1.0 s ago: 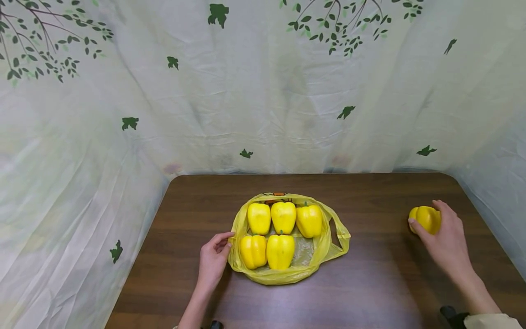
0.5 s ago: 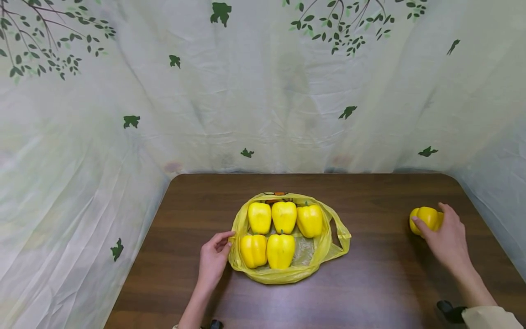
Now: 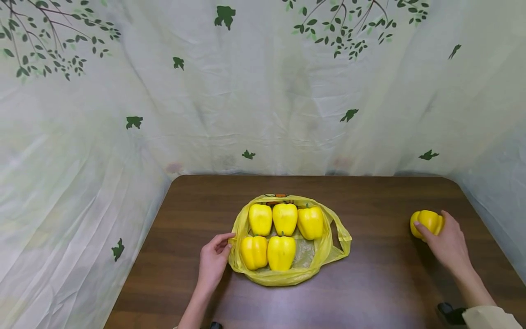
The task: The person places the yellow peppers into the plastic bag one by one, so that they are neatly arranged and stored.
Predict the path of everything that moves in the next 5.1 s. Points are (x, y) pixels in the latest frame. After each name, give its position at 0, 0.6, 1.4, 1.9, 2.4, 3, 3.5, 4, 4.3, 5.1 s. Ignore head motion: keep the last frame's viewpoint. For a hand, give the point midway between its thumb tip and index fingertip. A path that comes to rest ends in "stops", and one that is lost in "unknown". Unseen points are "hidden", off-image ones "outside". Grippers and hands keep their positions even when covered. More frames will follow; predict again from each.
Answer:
yellow bell pepper: (427, 225) (428, 225) (423, 225) (416, 224) (407, 225) (397, 224) (387, 225) (379, 225) (373, 227) (361, 231)
right hand: (420, 217) (423, 220) (418, 222) (412, 220) (402, 221) (392, 220) (383, 219) (372, 220) (367, 221) (353, 226)

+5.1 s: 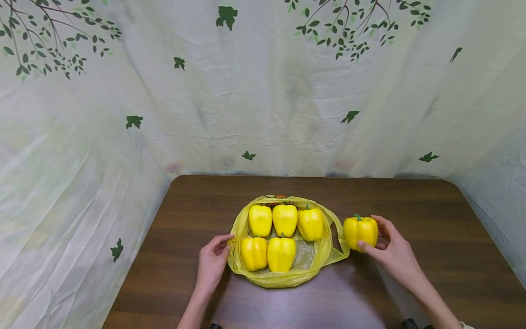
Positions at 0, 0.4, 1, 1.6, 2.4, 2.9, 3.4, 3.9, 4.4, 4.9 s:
yellow bell pepper: (361, 233) (353, 236) (344, 240) (334, 244) (321, 248) (316, 251) (313, 252) stops
right hand: (353, 228) (345, 230) (335, 234) (324, 237) (310, 241) (305, 244) (302, 246) (299, 246) stops

